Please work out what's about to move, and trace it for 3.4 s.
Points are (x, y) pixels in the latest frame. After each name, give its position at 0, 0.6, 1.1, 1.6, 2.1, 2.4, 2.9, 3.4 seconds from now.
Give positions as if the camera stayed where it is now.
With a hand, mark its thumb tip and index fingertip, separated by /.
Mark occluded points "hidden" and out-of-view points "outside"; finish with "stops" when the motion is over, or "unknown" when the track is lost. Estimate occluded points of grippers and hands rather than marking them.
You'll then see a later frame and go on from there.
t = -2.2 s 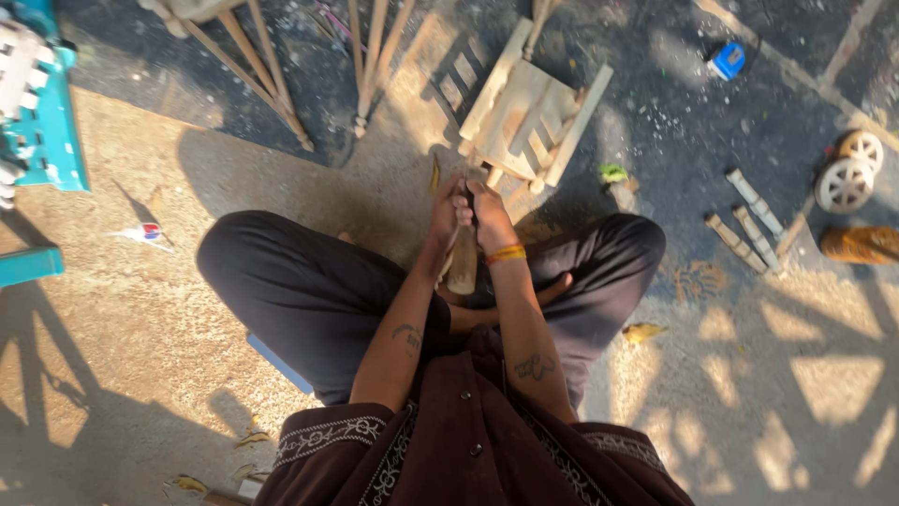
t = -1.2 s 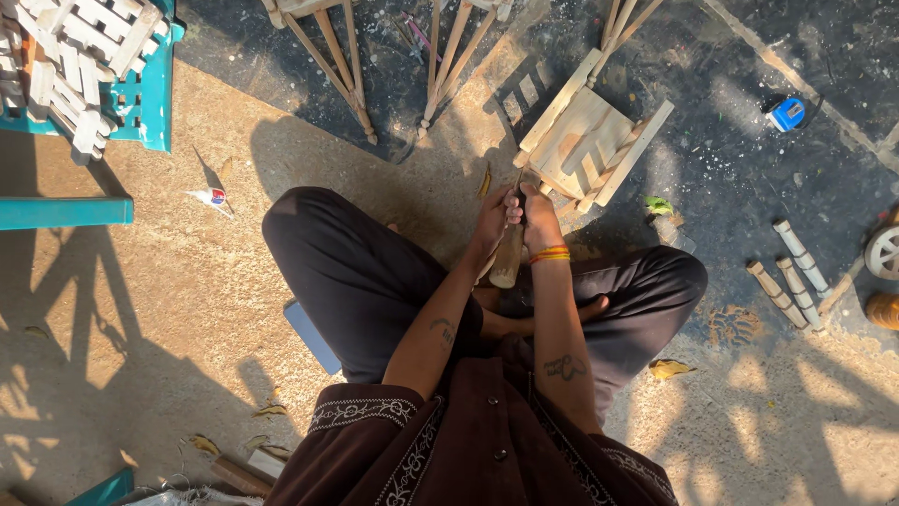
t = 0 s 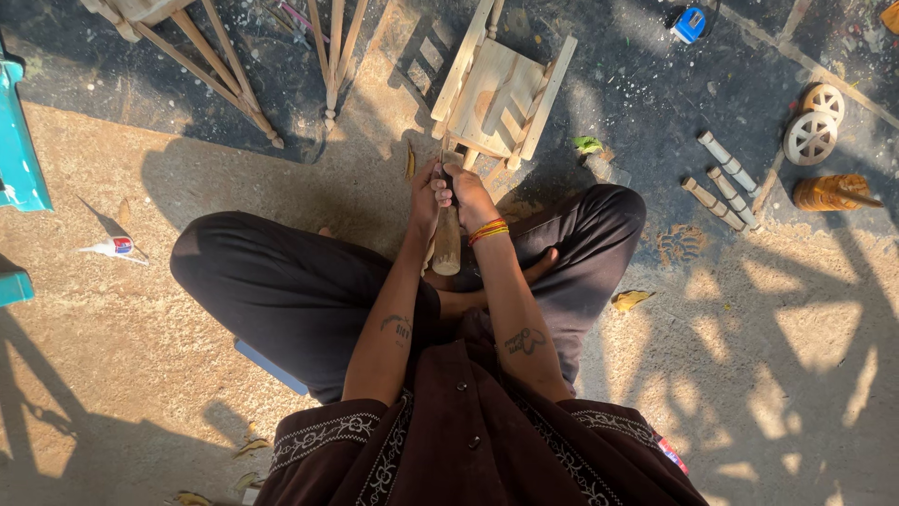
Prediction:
wooden-handled knife: (448, 222) (445, 223) (459, 221) stops
left hand: (442, 169)/(451, 151) (444, 163)/(455, 151) (449, 159)/(451, 149) (442, 166)/(443, 166) (250, 124)/(222, 102) (218, 103)/(223, 99) (179, 88)/(182, 83) (257, 157)/(238, 121)
right hand: (437, 156)/(431, 162) (439, 153)/(433, 162) (456, 155)/(447, 165) (468, 170)/(466, 180) stops

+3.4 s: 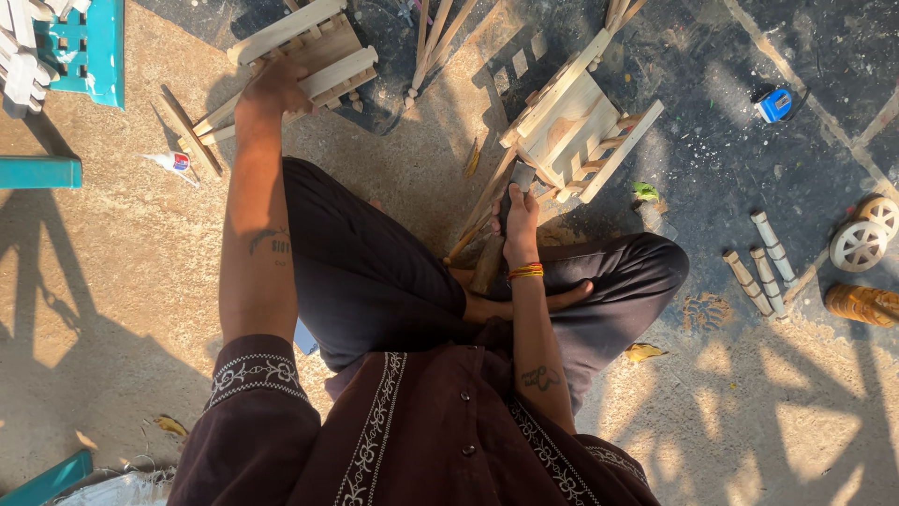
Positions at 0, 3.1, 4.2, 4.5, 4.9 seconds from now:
wooden-handled knife: (501, 233) (489, 243) (475, 237) (474, 226) (481, 235)
miniature wooden cart with slatted sides: (577, 128) (577, 128) (559, 127) (559, 124) (565, 122)
miniature wooden cart with crossbar yoke: (305, 59) outside hidden hidden hidden
left hand: (321, 114)/(313, 74) outside (463, 188)/(473, 210) (463, 188)/(472, 211) (473, 189)/(480, 202)
right hand: (515, 184)/(510, 194) (503, 195)/(494, 205) (487, 169)/(478, 182) (491, 158)/(486, 169) (493, 167)/(486, 176)

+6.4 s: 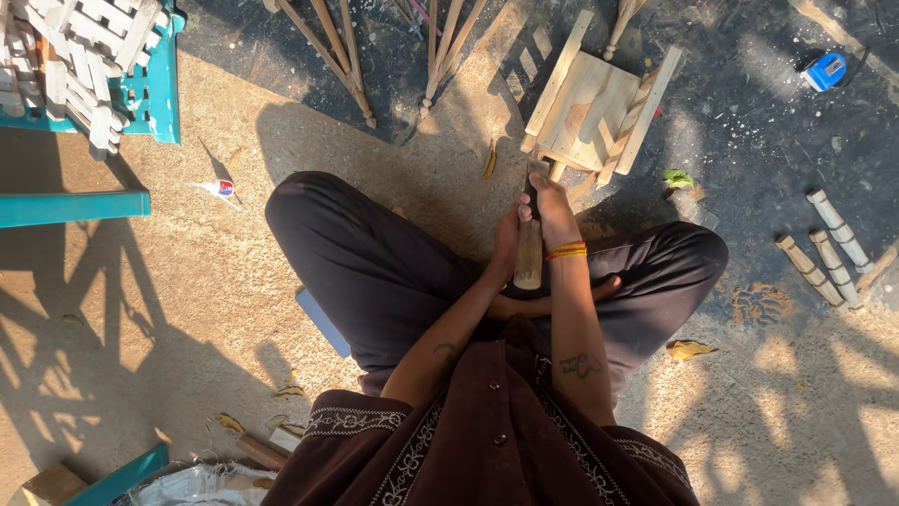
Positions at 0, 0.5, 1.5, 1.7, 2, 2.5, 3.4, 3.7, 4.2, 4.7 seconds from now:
wooden-handled knife: (531, 232) (542, 240) (544, 263) (549, 264) (550, 269) (543, 253) (544, 259) (542, 252) (541, 245) (545, 255)
miniature wooden cart with slatted sides: (596, 110) (591, 111) (588, 128) (589, 131) (588, 135) (589, 129) stops
left hand: (522, 193)/(530, 205) (543, 204)/(543, 199) (526, 211)/(533, 218) (526, 215)/(531, 223) (522, 217)/(529, 226) (526, 216)/(529, 225) (525, 213)/(530, 224) (526, 210)/(529, 218) (529, 209)/(531, 214) (533, 213)/(529, 221)
right hand: (530, 170)/(526, 182) (546, 176)/(535, 173) (541, 201)/(544, 193) (542, 209)/(544, 200) (541, 212)/(543, 202) (539, 196)/(542, 188) (539, 201)/(545, 191) (536, 196)/(542, 187) (536, 185)/(543, 178) (540, 197)/(546, 190)

